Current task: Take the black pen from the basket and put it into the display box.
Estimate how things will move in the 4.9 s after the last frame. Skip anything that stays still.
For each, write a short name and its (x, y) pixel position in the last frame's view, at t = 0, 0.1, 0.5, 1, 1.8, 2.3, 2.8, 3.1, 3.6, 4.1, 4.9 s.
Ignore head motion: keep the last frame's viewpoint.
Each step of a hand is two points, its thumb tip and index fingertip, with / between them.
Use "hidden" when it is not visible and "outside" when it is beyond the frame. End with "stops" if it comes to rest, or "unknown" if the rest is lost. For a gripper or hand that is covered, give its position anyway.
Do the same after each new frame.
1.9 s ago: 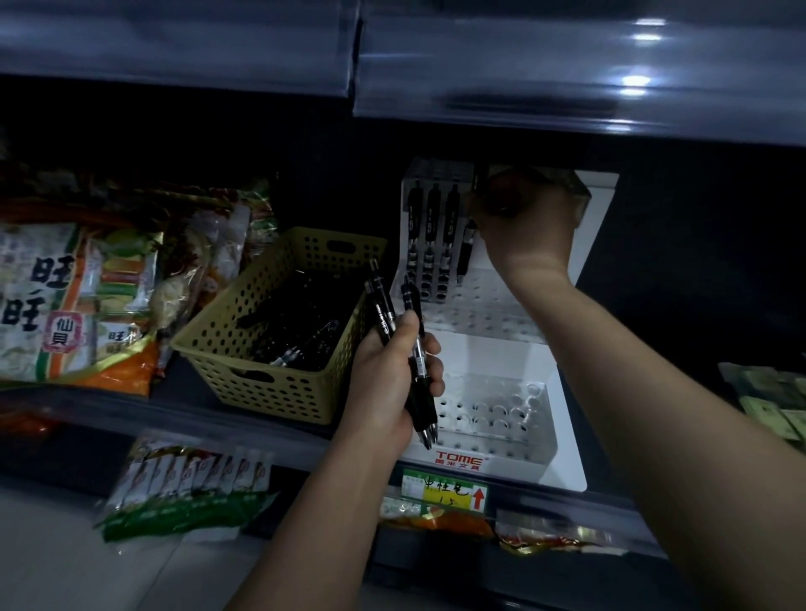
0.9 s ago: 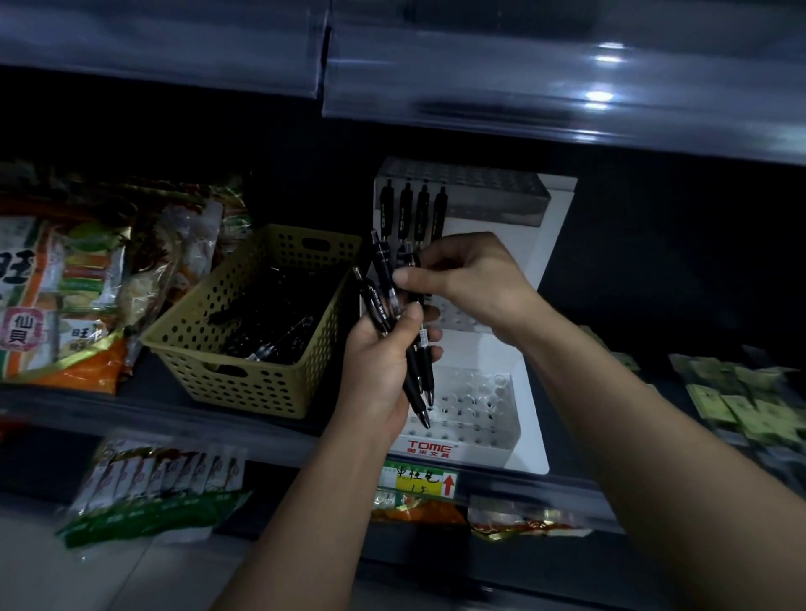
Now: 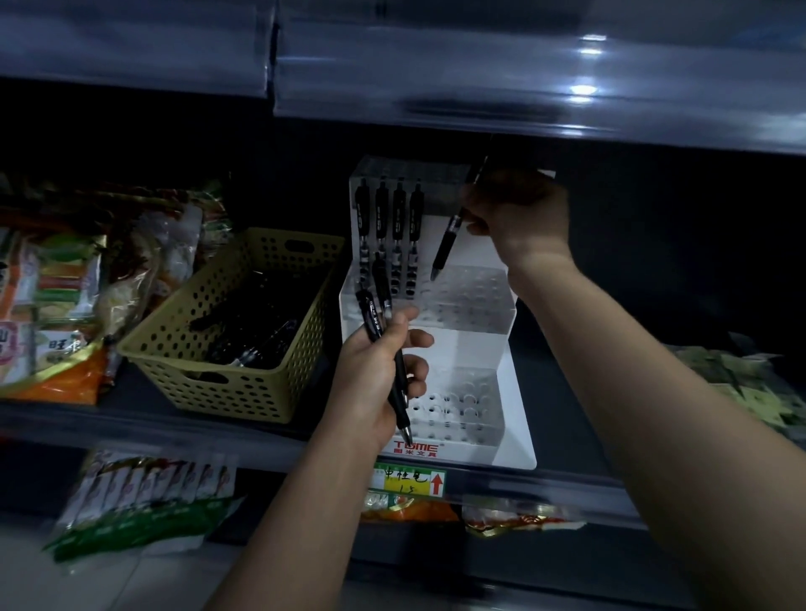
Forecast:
black pen: (457, 220) (450, 221) (437, 227) (438, 223) (432, 238) (433, 229) stops
black pen: hidden hidden hidden hidden hidden (398, 289) (434, 271) (435, 261) (472, 214) (454, 231) (448, 231)
black pen: hidden hidden hidden hidden hidden hidden (391, 355) (394, 354) (403, 365) (403, 354) (412, 342)
small bunch of black pens: (389, 353) (387, 352) (379, 347) (376, 349) (371, 346) (387, 349) hidden hidden hidden hidden hidden
left hand: (403, 314)/(422, 312) (402, 313)/(421, 312) (396, 311)/(413, 308) (394, 312)/(411, 309) (390, 313)/(406, 308) (415, 313)/(426, 310) (421, 316)/(419, 323) (419, 307)/(420, 318) (393, 310)/(413, 323) (402, 310)/(421, 308) (421, 315)/(432, 296)
right hand: (460, 195)/(469, 185) (452, 195)/(459, 185) (423, 207)/(436, 201) (435, 194)/(443, 185) (424, 232)/(441, 217) (397, 232)/(411, 259) (412, 261)/(432, 261) (421, 254)/(444, 252) (479, 192)/(479, 186) (447, 220)/(452, 222) (422, 234)/(440, 233)

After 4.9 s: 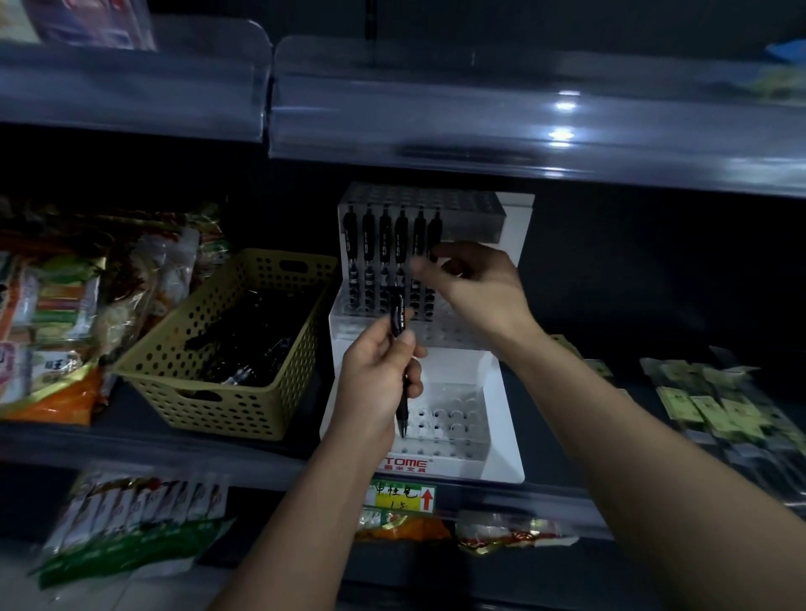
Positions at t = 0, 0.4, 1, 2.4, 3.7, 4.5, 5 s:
black pen: (401, 359) (418, 343) (465, 249) (451, 253) (451, 260) stops
left hand: (409, 333)/(419, 315) (424, 316)/(421, 299) (359, 302)/(366, 294) (328, 322)/(336, 317) (263, 365)/(244, 405) (230, 298)/(224, 293) (264, 319)/(255, 316)
right hand: (409, 256)/(427, 255) (404, 296)/(418, 303) (472, 206)/(478, 206) (443, 226)/(452, 225) (282, 317)/(282, 322) (269, 355)/(283, 369) (269, 355)/(287, 370)

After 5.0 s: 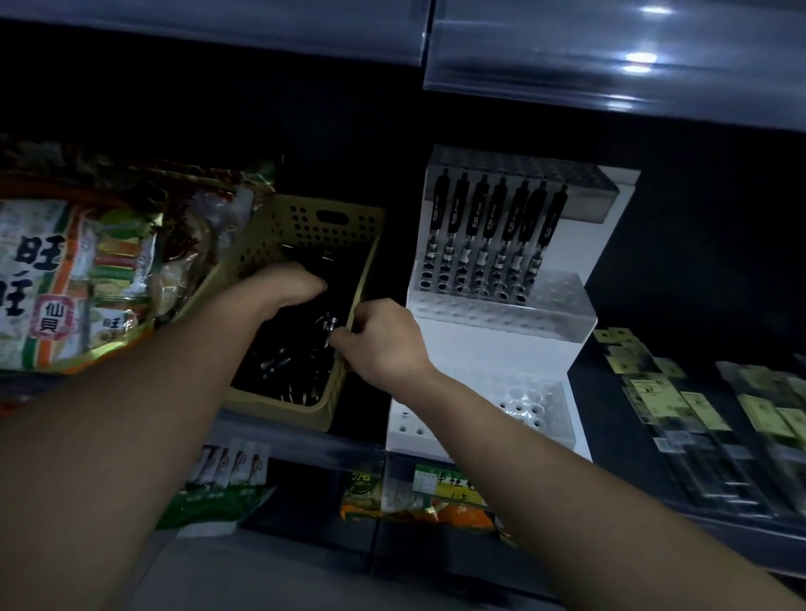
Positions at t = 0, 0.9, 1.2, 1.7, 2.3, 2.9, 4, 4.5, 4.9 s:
yellow-green plastic basket: (292, 312) (293, 314) (295, 320) (286, 331) (241, 337) stops
large bunch of black pens: hidden (309, 313) (306, 288) (293, 291) (322, 268) (316, 281) (319, 251) (346, 320) (356, 347)
left hand: (321, 289)/(310, 286) (329, 296)/(318, 291) (322, 281)/(318, 266) (309, 264)/(304, 237) (329, 310)/(310, 230) (326, 293)/(335, 266) (350, 260)/(346, 226) (377, 356)/(382, 337) (398, 366)/(402, 361)
right hand: (336, 329)/(356, 347) (337, 325)/(360, 343) (341, 317)/(351, 340) (323, 317)/(347, 286) (305, 259)/(307, 250) (317, 253)/(302, 252) (371, 230)/(309, 246) (307, 283)/(301, 284) (334, 290)/(313, 293)

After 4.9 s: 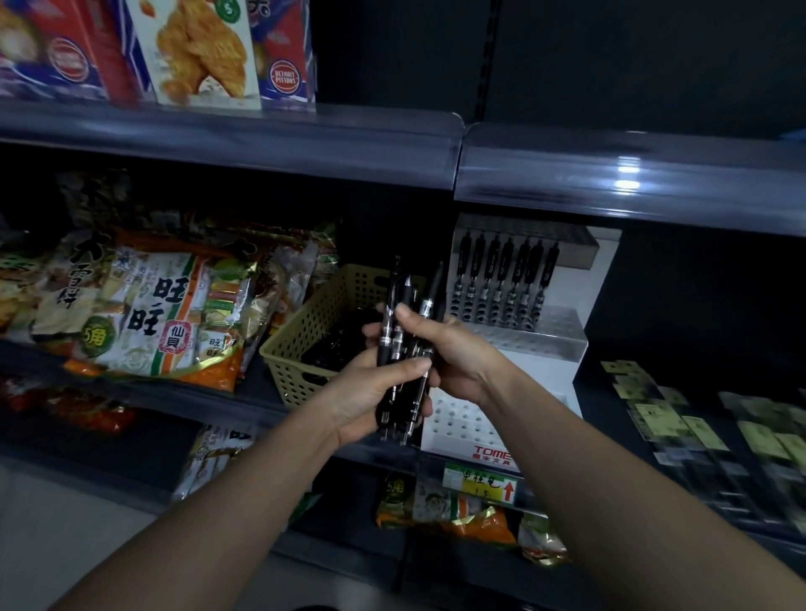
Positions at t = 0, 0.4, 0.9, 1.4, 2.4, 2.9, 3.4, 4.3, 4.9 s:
large bunch of black pens: (407, 353) (414, 357) (388, 377) (358, 348) (368, 360) (381, 374) (383, 375) (371, 367) (317, 350)
left hand: (436, 364)/(438, 364) (442, 378)/(441, 373) (416, 384)/(417, 380) (388, 350)/(390, 337) (396, 361)/(401, 357) (413, 395)/(415, 384) (411, 403)/(414, 391) (389, 410)/(392, 393) (349, 352)/(359, 343)
right hand: (394, 313)/(376, 317) (409, 299)/(414, 293) (435, 270)/(443, 280) (420, 299)/(432, 305) (386, 282)/(399, 311) (388, 303)/(396, 313) (391, 334)/(387, 326) (389, 306)/(391, 300) (420, 244)/(423, 239)

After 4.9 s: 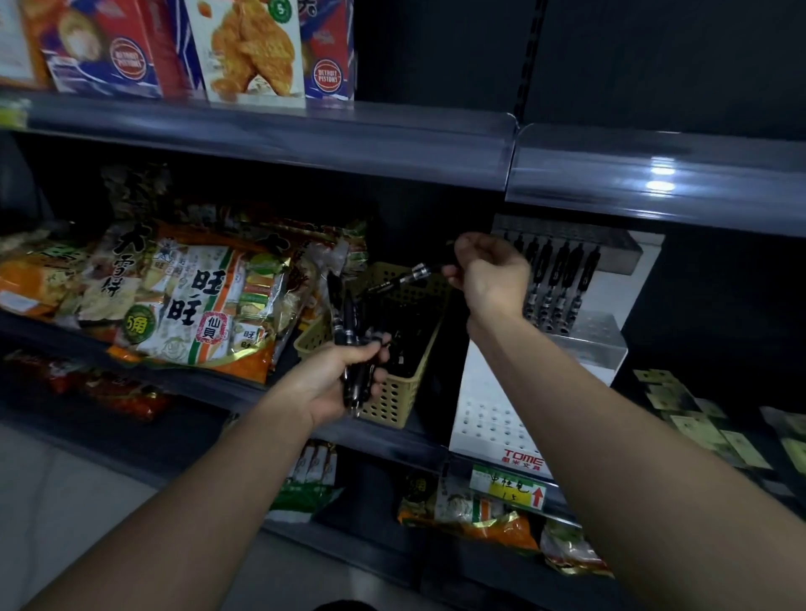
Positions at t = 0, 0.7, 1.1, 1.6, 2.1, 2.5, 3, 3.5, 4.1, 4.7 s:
large bunch of black pens: (353, 346) (348, 329) (384, 346) (394, 368) (392, 361) (373, 344) (356, 318) (454, 338) (551, 378) (562, 376)
black pen: hidden hidden hidden hidden hidden hidden hidden (490, 336) (641, 302) (651, 277)
left hand: (384, 349)/(394, 341) (372, 311)/(387, 312) (410, 363)/(414, 357) (419, 402)/(415, 398) (408, 391)/(409, 392) (394, 347)/(400, 356) (385, 315)/(395, 318) (474, 343)/(472, 329) (573, 378)/(572, 374) (588, 377)/(591, 378)
right hand: (459, 244)/(463, 239) (376, 340)/(365, 334) (405, 285)/(402, 267) (401, 307)/(399, 313) (413, 282)/(413, 286) (438, 240)/(434, 230) (390, 333)/(389, 338) (481, 330)/(482, 335) (618, 304)/(624, 313) (625, 283)/(636, 288)

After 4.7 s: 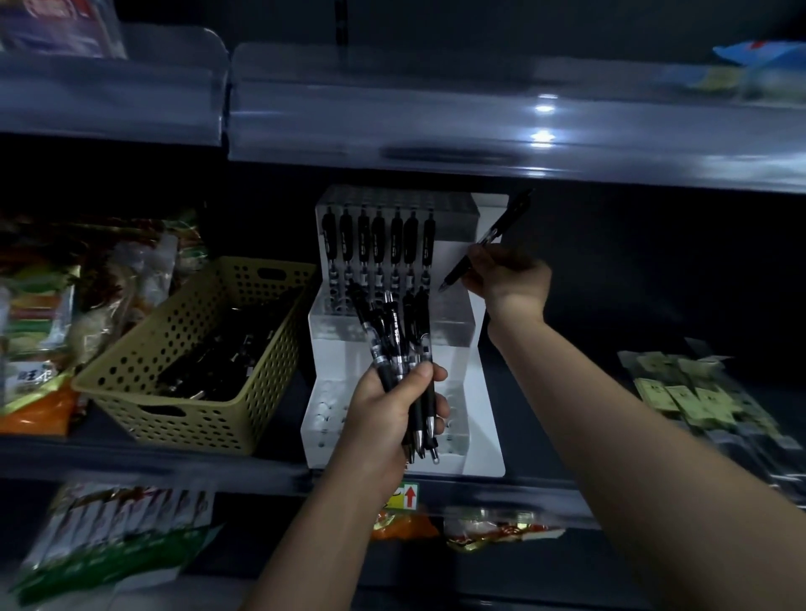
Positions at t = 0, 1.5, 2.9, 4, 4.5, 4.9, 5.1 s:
large bunch of black pens: (402, 368) (385, 365) (378, 376) stops
black pen: (485, 242) (446, 260) stops
black pen: hidden hidden (411, 340) (493, 253) (499, 242) (472, 256) (466, 261)
left hand: (427, 365)/(433, 365) (411, 365)/(415, 365) (413, 364)/(418, 356) (409, 367)/(405, 362) stops
right hand: (469, 251)/(479, 255) (438, 271)/(443, 271) (403, 299)/(410, 308) (486, 252)/(489, 254) (491, 247)/(495, 246) (464, 262)/(473, 254) (463, 264)/(465, 265)

